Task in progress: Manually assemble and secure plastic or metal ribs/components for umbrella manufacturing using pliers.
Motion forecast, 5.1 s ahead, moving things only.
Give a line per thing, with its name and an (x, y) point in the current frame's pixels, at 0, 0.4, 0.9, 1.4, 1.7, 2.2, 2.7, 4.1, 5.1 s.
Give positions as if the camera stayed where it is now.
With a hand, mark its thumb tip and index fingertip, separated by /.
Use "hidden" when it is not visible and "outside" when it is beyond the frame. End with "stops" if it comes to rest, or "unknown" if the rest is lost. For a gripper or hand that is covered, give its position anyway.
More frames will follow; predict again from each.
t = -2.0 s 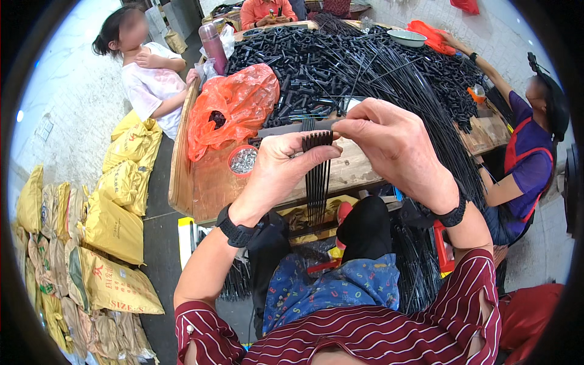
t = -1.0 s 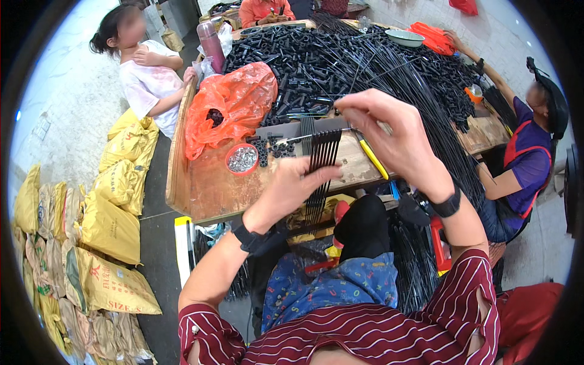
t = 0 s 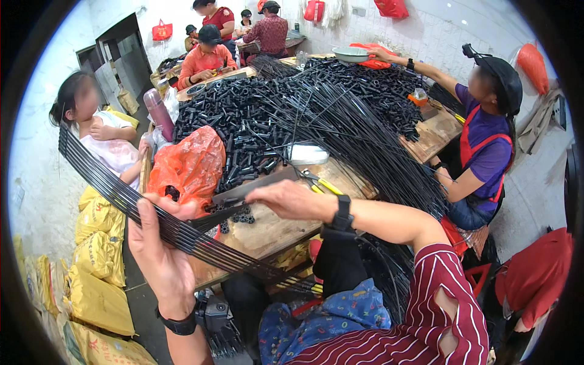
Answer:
bundle of black umbrella ribs: (187, 235) (205, 247) (228, 260) (283, 311) (292, 316) (274, 300) (262, 237) (306, 219) (301, 212)
left hand: (143, 202)/(160, 195) (145, 200)/(154, 196) (164, 234)/(131, 223) (280, 323)/(256, 323) (286, 322)/(269, 323) (275, 304)/(257, 317) (264, 246)/(255, 265) (333, 149)/(337, 172) (267, 223)/(264, 210)
right hand: (265, 203)/(253, 199) (280, 276)/(285, 288) (303, 305)/(302, 305) (303, 319)/(300, 314) (312, 323)/(310, 315) (289, 264)/(299, 290) (300, 245)/(275, 233) unknown

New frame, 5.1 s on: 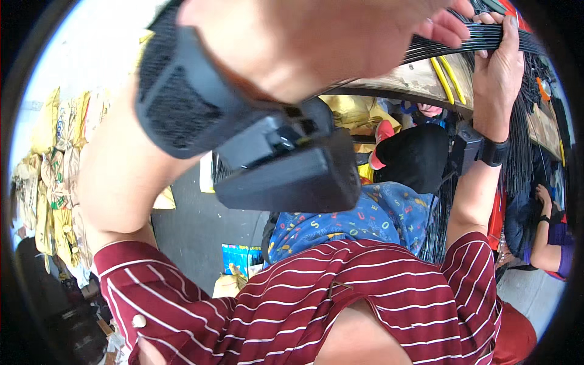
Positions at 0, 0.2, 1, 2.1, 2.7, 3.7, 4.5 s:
bundle of black umbrella ribs: (443, 44) (457, 47) (348, 88) (374, 106) (378, 107) (388, 107) (391, 116)
left hand: outside outside outside/(347, 3) (336, 48)/(363, 60) (356, 58)/(372, 61) (363, 24)/(361, 25) (345, 7)/(336, 1)
right hand: (496, 27)/(495, 14) (493, 30)/(494, 9) (328, 73)/(329, 91) (373, 68)/(353, 71) (384, 76)/(364, 71) (387, 75)/(374, 81) (383, 86)/(372, 89)

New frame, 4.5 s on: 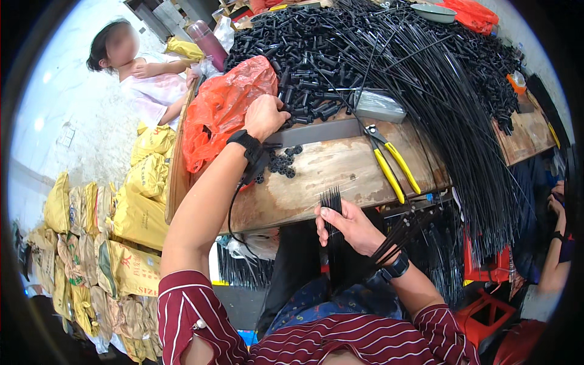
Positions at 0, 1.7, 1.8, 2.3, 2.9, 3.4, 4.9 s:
bundle of black umbrella ribs: (335, 237) (321, 251) (321, 251) (315, 251) (314, 250) (316, 252) (308, 249)
black plastic umbrella runner: hidden (259, 187) (259, 188) (257, 193) (257, 195) (256, 210) (260, 209)
left hand: (286, 115)/(279, 109) (281, 196)/(288, 180) (281, 197)/(288, 181) (279, 200)/(285, 185) (280, 205)/(288, 189) (281, 220)/(285, 193) (284, 213)/(286, 197)
right hand: (323, 210)/(314, 214) (307, 224)/(305, 215) (306, 224)/(305, 215) (301, 224)/(299, 215) (300, 227)/(299, 220) (302, 226)/(300, 218) (299, 222)/(297, 214)

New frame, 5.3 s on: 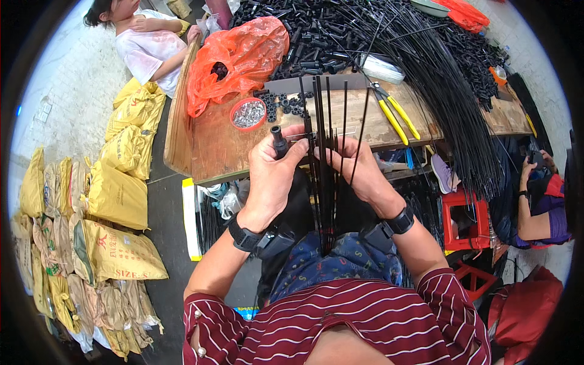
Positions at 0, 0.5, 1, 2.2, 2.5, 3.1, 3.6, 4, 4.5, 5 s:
bundle of black umbrella ribs: (327, 178) (321, 184) (317, 183) (310, 191) (325, 197) (320, 190) stops
black plastic umbrella runner: (279, 141) (274, 143) (270, 142) (260, 106) (282, 110) (287, 123) (283, 122) (289, 124) (291, 127) (292, 127)
slim black plastic hub: (308, 130) (307, 134) (304, 135) (300, 155) (306, 149) (299, 146) (299, 152) (303, 152) hidden hidden
left hand: (306, 142)/(308, 128) (297, 147)/(304, 136) (295, 146)/(302, 135) (278, 104)/(295, 102) (310, 111)/(320, 112) (293, 112)/(309, 116) (288, 124)/(294, 107) (295, 133)/(301, 109) (302, 152)/(306, 133) (298, 152)/(304, 137)
right hand: (320, 149)/(310, 145) (314, 156)/(308, 150) (314, 154)/(305, 151) (307, 165)/(296, 167) (316, 161)/(302, 160) (311, 157)/(299, 159) (310, 160)/(297, 159) (316, 159)/(298, 157) stops

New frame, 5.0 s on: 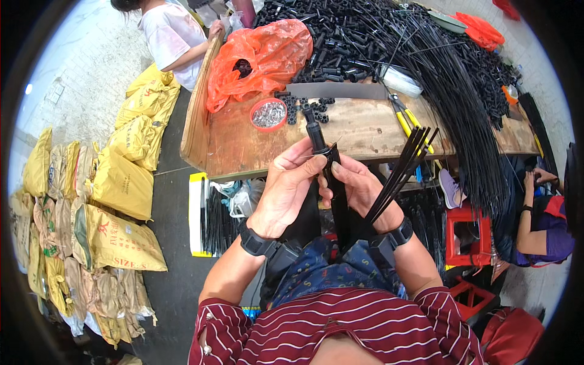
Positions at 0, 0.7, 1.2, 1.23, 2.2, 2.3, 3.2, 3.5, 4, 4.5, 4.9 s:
bundle of black umbrella ribs: (339, 196) (349, 209) (345, 200) (345, 201) (341, 199) (340, 199) (340, 197) (342, 196) (339, 191) (328, 184) (321, 177)
black plastic umbrella runner: (315, 132) (326, 143) (318, 131) (318, 132) (318, 129) (318, 129) (315, 125) (319, 126) (337, 120) (327, 109) (319, 102)
left hand: (320, 158)/(326, 143) (330, 169)/(337, 155) (325, 159)/(328, 136) (326, 160)/(328, 137) (329, 156)/(320, 134) (327, 156)/(317, 133) (319, 151)/(320, 133) (320, 152)/(327, 135) (359, 179)/(345, 139) (325, 127)/(335, 128) (315, 120)/(328, 120)
right hand: (335, 164)/(318, 164) (344, 173)/(327, 174) (338, 163)/(325, 168) (338, 164)/(325, 169) (333, 162)/(324, 162) (333, 162)/(324, 162) (332, 159)/(318, 160) (335, 159)/(320, 155) (342, 145)/(335, 133) (331, 147)/(329, 135) (325, 137)/(319, 131)

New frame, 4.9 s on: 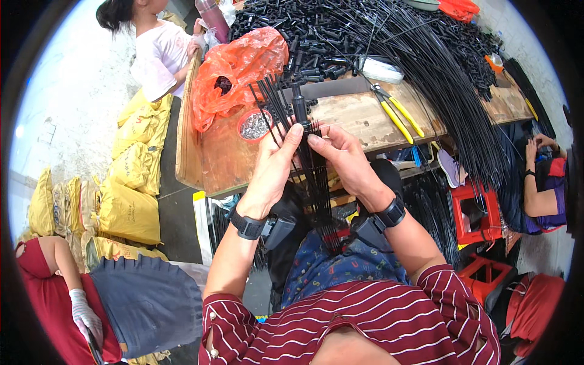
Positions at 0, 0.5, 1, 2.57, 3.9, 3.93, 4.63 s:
bundle of black umbrella ribs: (313, 178) (307, 167) (305, 164) (286, 160) (294, 160) stops
black plastic umbrella runner: (299, 106) (284, 95) (282, 95) (269, 96) (278, 100) stops
left hand: (298, 124)/(311, 122) (282, 105)/(303, 109) (282, 106)/(303, 108) (267, 111)/(279, 113) (277, 112)/(285, 114) (276, 112)/(285, 114) (279, 115)/(289, 117)
right hand: (311, 139)/(305, 134) (299, 128)/(294, 126) (294, 126)/(291, 128) (283, 133)/(283, 132) (293, 135)/(296, 139) stops

